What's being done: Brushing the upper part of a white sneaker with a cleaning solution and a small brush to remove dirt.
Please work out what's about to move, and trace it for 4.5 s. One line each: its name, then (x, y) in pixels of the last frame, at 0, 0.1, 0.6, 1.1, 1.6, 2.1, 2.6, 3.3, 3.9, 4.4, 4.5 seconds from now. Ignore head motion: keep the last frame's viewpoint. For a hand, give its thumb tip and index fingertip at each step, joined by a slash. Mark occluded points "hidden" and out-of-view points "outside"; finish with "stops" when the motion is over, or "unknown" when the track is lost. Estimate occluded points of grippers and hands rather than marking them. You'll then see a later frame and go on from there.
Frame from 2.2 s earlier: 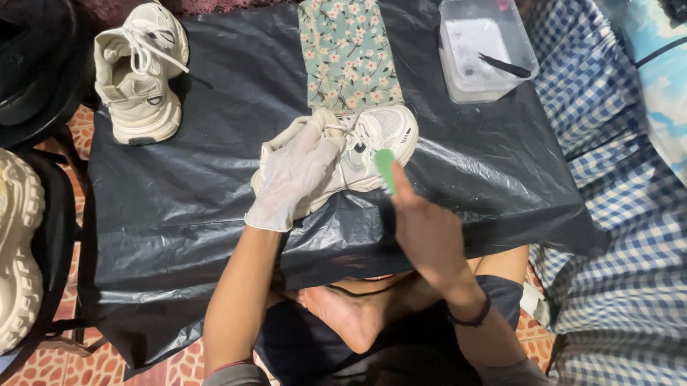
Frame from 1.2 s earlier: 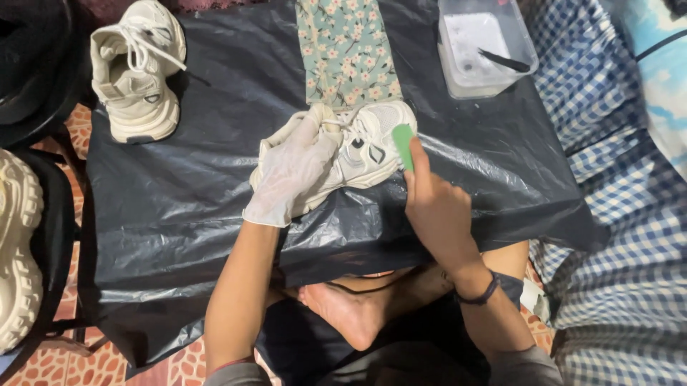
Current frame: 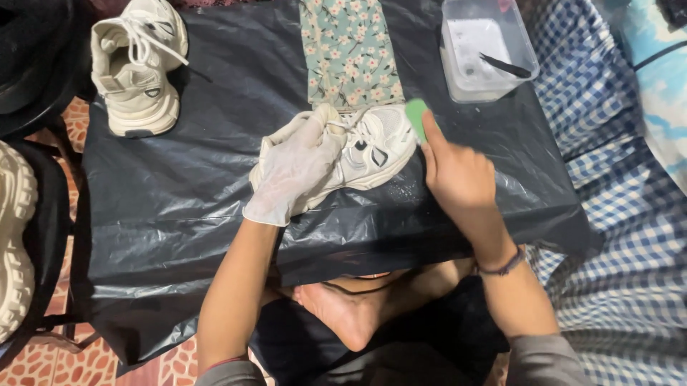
green scrub brush: (425, 133) (419, 128) (405, 117) (404, 122) (424, 122) (421, 131) (401, 183) (408, 180) (418, 146) (461, 127) (492, 100)
left hand: (338, 139)/(337, 129) (338, 137)/(338, 125) (336, 139)/(339, 130) (340, 140)/(338, 126) (338, 136)/(336, 118) (339, 139)/(338, 122) (336, 136)/(336, 133) (332, 133)/(334, 110) (325, 121)/(336, 122) (328, 125)/(333, 129) (333, 121)/(335, 123)
right hand: (426, 147)/(422, 116) (423, 143)/(418, 113) (407, 131)/(405, 103) (400, 135)/(399, 109) (423, 134)/(420, 112) (423, 144)/(419, 115) (402, 197)/(392, 167) (409, 193)/(404, 160) (424, 158)/(427, 124) (461, 144)/(465, 111) (492, 125)/(502, 91)

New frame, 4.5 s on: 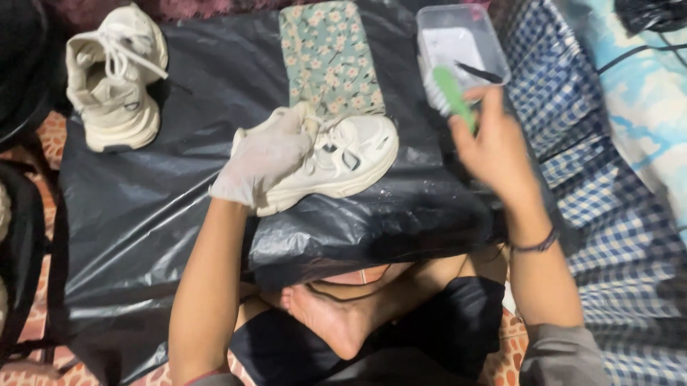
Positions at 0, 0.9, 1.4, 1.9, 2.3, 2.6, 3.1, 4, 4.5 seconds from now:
green scrub brush: (459, 104) (473, 45) (490, 30) (491, 33) (494, 36) (496, 37) (517, 21) (496, 87) (487, 87)
left hand: (307, 129)/(310, 131) (313, 145)/(310, 138) (320, 143)/(316, 141) (320, 140)/(320, 133) (321, 141)/(319, 131) (319, 141)/(320, 125) (318, 142)/(319, 132) (315, 151)/(317, 143) (313, 148)/(315, 142)
right hand: (462, 127)/(468, 95) (475, 29)/(471, 38) outside/(500, 10) outside/(512, 2) outside/(517, 2) outside/(519, 4) outside (500, 103)/(500, 89) (493, 108)/(484, 98)

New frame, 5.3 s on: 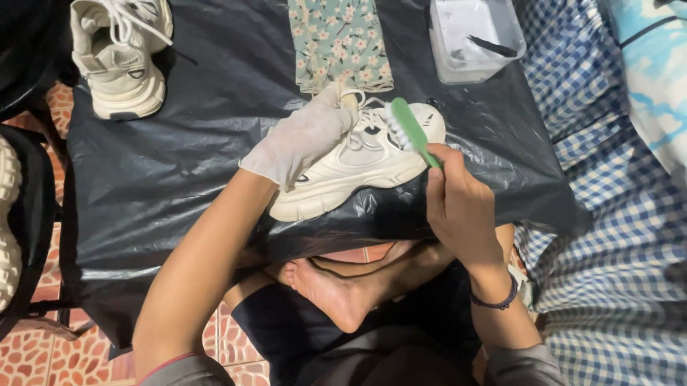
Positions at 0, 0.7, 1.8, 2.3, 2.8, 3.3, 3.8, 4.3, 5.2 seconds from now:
white sneaker: (352, 157) (363, 167) (374, 163) (376, 164) (375, 166) (373, 165) stops
green scrub brush: (420, 146) (388, 191) (370, 203) (385, 201) (403, 184) (416, 180) (384, 203) (384, 191) (373, 212)
left hand: (352, 112)/(356, 85) (372, 129)/(380, 119) (400, 136)/(392, 113) (392, 142)/(394, 120) (385, 136)/(390, 110) (381, 138)/(385, 108) (381, 137)/(383, 105) (382, 137)/(381, 102) (379, 136)/(380, 108)
right hand: (436, 172)/(432, 150) (396, 220)/(390, 187) (370, 214)/(365, 184) (391, 223)/(389, 194) (407, 206)/(408, 193) (417, 203)/(416, 193) (390, 221)/(387, 197) (385, 212)/(384, 185) (399, 223)/(379, 200)

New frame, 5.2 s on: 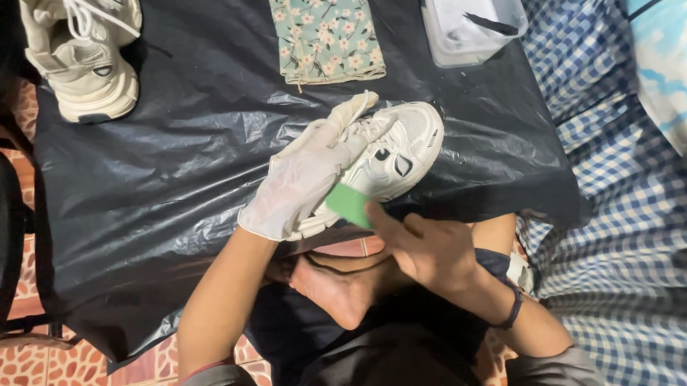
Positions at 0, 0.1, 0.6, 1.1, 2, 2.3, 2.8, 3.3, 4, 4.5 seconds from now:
green scrub brush: (366, 216) (385, 188) (368, 207) (380, 204) (370, 231) (419, 193) (421, 194) (379, 214) (404, 179) (402, 175)
left hand: (369, 135)/(369, 100) (363, 140)/(371, 102) (375, 138)/(371, 106) (369, 137)/(370, 105) (370, 139)/(370, 98) (374, 142)/(372, 98) (385, 181)/(386, 118) (364, 138)/(345, 126) (349, 109)/(326, 120) (347, 109)/(328, 117)
right hand: (395, 226)/(372, 203) (401, 200)/(391, 172) (387, 226)/(375, 209) (396, 215)/(387, 192) (376, 242)/(376, 229) (422, 214)/(429, 184) (428, 212)/(423, 186) (353, 241)/(388, 195) (398, 193)/(403, 156) (399, 191)/(399, 162)

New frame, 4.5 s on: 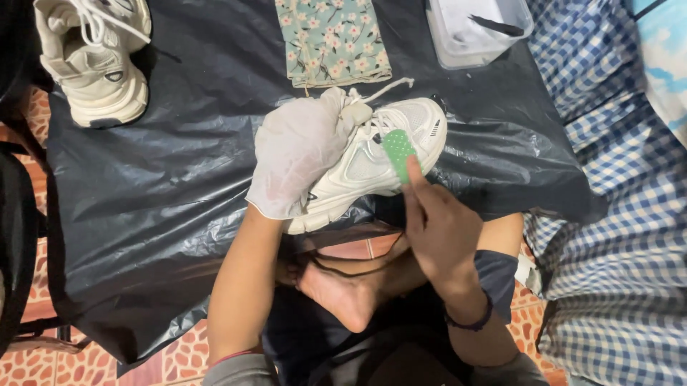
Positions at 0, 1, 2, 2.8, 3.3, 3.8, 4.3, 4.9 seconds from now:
green scrub brush: (408, 174) (372, 180) (393, 198) (395, 189) (424, 176) (445, 169) (497, 143) (521, 15)
left hand: (354, 109)/(334, 117) (354, 107)/(337, 130) (356, 102)/(335, 126) (350, 97)/(337, 115) (354, 92)/(338, 118) stops
right hand: (406, 190)/(405, 161) (370, 202)/(367, 169) (400, 221)/(395, 191) (402, 222)/(402, 191) (422, 193)/(423, 160) (446, 186)/(445, 157) (505, 150)/(499, 130) (549, 21)/(526, 5)

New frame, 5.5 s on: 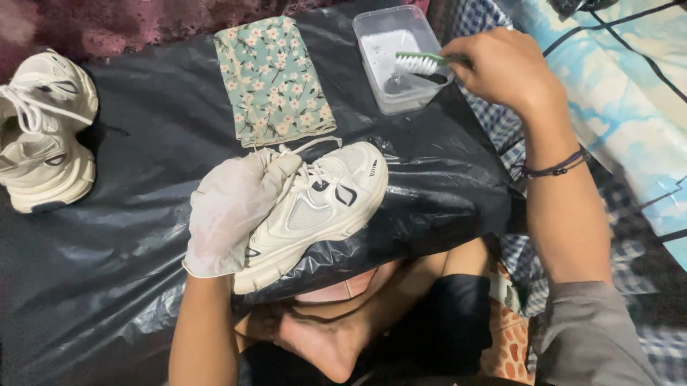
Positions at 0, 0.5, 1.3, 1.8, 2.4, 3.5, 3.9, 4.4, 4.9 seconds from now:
green scrub brush: (443, 61) (447, 67) (439, 77) (431, 138) (360, 219) (277, 276) (296, 253) (340, 214) (357, 214)
left hand: (290, 164)/(274, 171) (290, 168)/(276, 176) (287, 169)/(274, 177) (275, 163)/(266, 188) (274, 155)/(272, 177) (283, 162)/(272, 167) (282, 163)/(267, 172) (279, 163)/(269, 182) (281, 161)/(277, 188)
right hand: (466, 67)/(452, 51) (466, 82)/(450, 58) (450, 89)/(445, 68) (444, 156)/(440, 135) (362, 237)/(357, 212) (290, 298)/(274, 268) (308, 272)/(298, 238) (343, 229)/(338, 195) (363, 228)/(358, 195)

